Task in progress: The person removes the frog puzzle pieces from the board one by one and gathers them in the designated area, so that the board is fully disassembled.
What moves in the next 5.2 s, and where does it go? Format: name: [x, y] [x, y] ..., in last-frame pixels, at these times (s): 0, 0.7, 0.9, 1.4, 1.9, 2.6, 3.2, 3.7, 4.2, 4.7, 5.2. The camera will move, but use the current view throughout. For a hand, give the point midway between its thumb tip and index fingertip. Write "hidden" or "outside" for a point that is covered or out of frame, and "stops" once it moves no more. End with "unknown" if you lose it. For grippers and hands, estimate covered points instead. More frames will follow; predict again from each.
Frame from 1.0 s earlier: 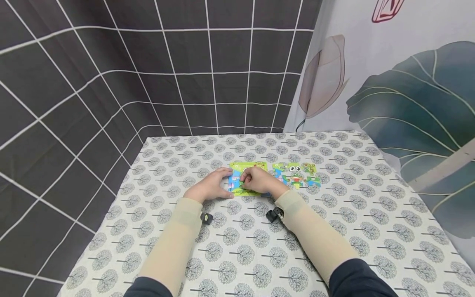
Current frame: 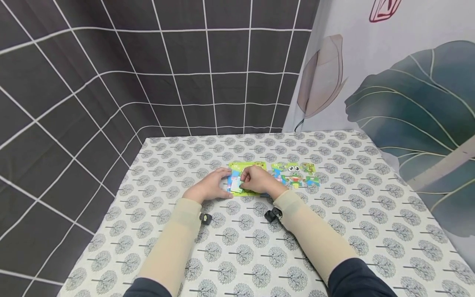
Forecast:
blue and green puzzle piece with lotus flower: [236, 187] [236, 185] [236, 185] [237, 185] [243, 185] [256, 183] [270, 186] [279, 190] [282, 195] stops
right hand: [244, 186] [246, 186] [246, 186] [247, 185] [251, 182] [265, 182] [280, 185] [289, 190] stops

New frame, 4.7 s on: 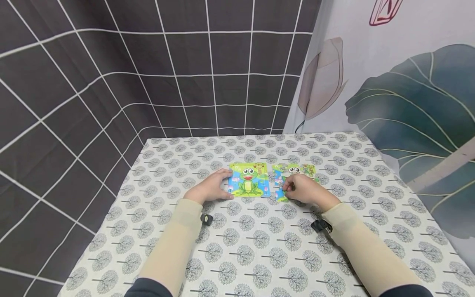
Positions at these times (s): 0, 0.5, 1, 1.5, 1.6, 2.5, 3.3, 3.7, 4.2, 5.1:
right hand: [288, 194] [288, 194] [287, 193] [277, 189] [274, 189] [257, 188] stops

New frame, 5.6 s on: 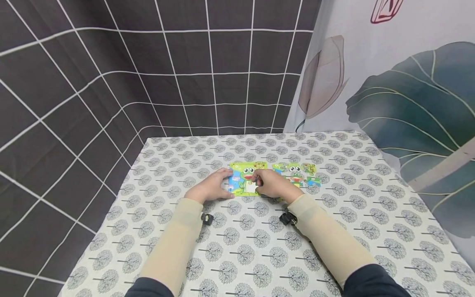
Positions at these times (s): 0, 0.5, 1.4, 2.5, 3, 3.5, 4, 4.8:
green puzzle piece with frog belly: [250, 187] [250, 187] [254, 185] [272, 184] [283, 185] [292, 187] [296, 189] [300, 193]
right hand: [258, 187] [258, 185] [263, 184] [282, 184] [293, 186] [301, 187] [307, 191] [310, 193]

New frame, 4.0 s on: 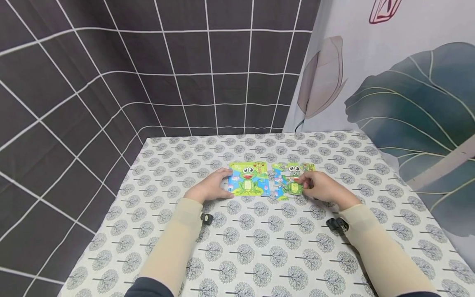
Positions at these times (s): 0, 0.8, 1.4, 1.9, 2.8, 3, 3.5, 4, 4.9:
right hand: [306, 190] [310, 193] [310, 194] [310, 195] [301, 189] [294, 186] [274, 182] [265, 182] [265, 190]

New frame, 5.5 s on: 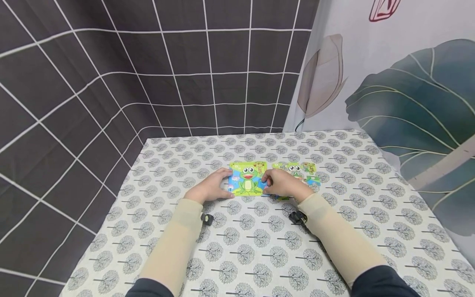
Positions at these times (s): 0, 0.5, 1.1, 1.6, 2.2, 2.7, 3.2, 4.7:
blue and green puzzle piece with frog leg: [260, 188] [260, 187] [260, 186] [262, 184] [278, 182] [296, 185] [314, 189] [320, 194]
right hand: [266, 189] [266, 188] [266, 185] [269, 183] [285, 180] [302, 182] [323, 187] [328, 193]

